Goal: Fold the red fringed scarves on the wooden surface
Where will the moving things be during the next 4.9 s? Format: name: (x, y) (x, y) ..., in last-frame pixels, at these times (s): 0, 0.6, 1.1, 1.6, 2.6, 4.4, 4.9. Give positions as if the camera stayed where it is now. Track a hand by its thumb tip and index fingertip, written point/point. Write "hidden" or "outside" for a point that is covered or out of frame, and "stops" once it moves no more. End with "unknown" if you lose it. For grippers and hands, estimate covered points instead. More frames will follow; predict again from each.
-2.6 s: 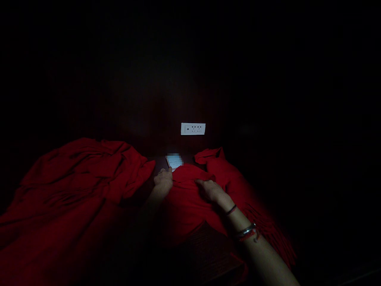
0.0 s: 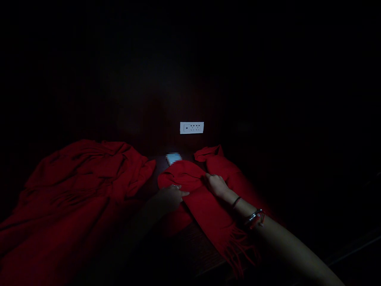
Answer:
red fringed scarf: (196, 197) (191, 197) (188, 203) (190, 203) (188, 201) (160, 207) (137, 182)
left hand: (181, 201)/(189, 198) (171, 188)/(173, 193) (163, 208)/(179, 194) (181, 194)/(182, 187) (182, 212)/(180, 193) (94, 211)/(100, 208) (86, 168)/(89, 172)
right hand: (207, 182)/(206, 182) (201, 178)/(199, 178) (186, 194)/(185, 183) (193, 212)/(190, 195) (202, 216)/(197, 197) (142, 186)/(141, 180) (162, 163)/(159, 156)

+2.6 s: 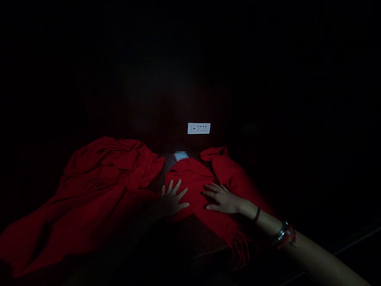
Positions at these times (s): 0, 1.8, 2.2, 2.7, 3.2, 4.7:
red fringed scarf: (193, 195) (169, 198) (151, 174) (159, 186) (170, 160) (199, 143)
left hand: (188, 204)/(186, 188) (114, 196)/(119, 195) (114, 160)/(114, 163) (147, 170)/(155, 158) (116, 172)/(121, 168) (176, 109)/(171, 104)
right hand: (206, 208)/(202, 192) (154, 178)/(153, 173) (172, 159)/(170, 153) (164, 171)/(158, 161) (195, 131)/(196, 132) (223, 119)/(225, 122)

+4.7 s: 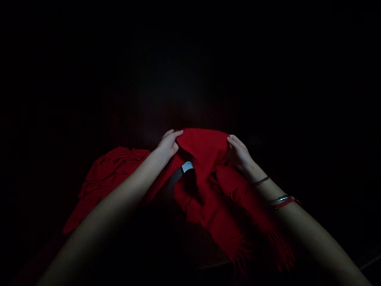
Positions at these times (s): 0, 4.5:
red fringed scarf: (204, 159) (198, 203)
left hand: (184, 128)/(180, 122) (165, 188)/(164, 184)
right hand: (226, 139)/(228, 141) (211, 187)/(210, 184)

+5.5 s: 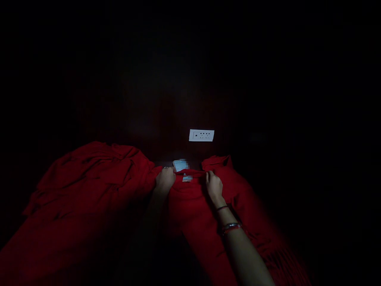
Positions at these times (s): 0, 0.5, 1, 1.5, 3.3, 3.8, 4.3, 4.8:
red fringed scarf: (192, 205) (197, 214) (202, 215) (204, 217) (198, 204) (195, 204) (195, 208) (194, 214)
left hand: (172, 174)/(175, 173) (183, 190)/(183, 182) (197, 235)/(195, 209) (196, 233)/(193, 208) (182, 175)/(181, 173) (172, 173)/(176, 171) (176, 207)/(178, 193) (176, 216)/(177, 200)
right hand: (207, 174)/(206, 177) (206, 183)/(203, 179) (214, 226)/(208, 216) (211, 176)/(209, 176) (204, 180)/(203, 178) (202, 173)/(199, 167) (200, 206)/(198, 193) (205, 222)/(203, 203)

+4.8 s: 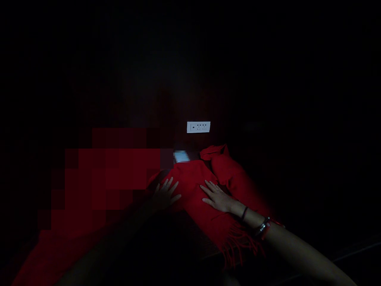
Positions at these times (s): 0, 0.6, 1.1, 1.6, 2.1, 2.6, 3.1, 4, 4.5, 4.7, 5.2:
red fringed scarf: (194, 195) (198, 191) (193, 189) (194, 190) (192, 190) (185, 191) (188, 190) (189, 187) (187, 184) (191, 180) (182, 186)
left hand: (179, 197)/(179, 185) (173, 178)/(177, 175) (164, 168)/(167, 166) (169, 188)/(170, 174) (181, 201)/(182, 187) unknown
right hand: (203, 200)/(201, 186) (223, 184)/(219, 177) (228, 183)/(222, 173) (224, 195)/(217, 183) (200, 213)/(198, 194) (187, 197)/(185, 181) (203, 199)/(199, 189) (190, 190)/(191, 189) (184, 191)/(187, 187) (220, 153)/(215, 156) (197, 177)/(195, 156)

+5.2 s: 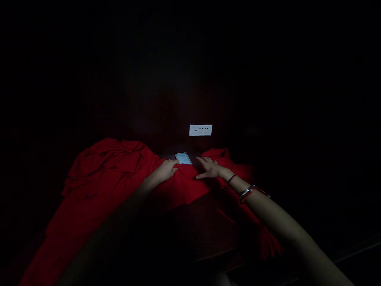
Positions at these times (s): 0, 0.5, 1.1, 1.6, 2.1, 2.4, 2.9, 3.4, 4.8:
red fringed scarf: (185, 187) (167, 177) (167, 138) (160, 166) (195, 145) (197, 149) (185, 173) (186, 165) (200, 123)
left hand: (176, 169)/(179, 170) (167, 155)/(167, 158) (143, 134)/(140, 135) (152, 147)/(151, 151) (196, 164)/(192, 148) (193, 145)/(195, 141) (188, 146)/(193, 146) (189, 139)/(190, 141) (189, 66)/(185, 56)
right hand: (199, 178)/(197, 157) (182, 166)/(178, 165) (223, 98)/(220, 96) (207, 131)/(208, 132) (204, 121)/(200, 123) (210, 124)/(203, 121) (198, 160)/(193, 155) (196, 147)/(195, 149) (235, 80)/(233, 77)

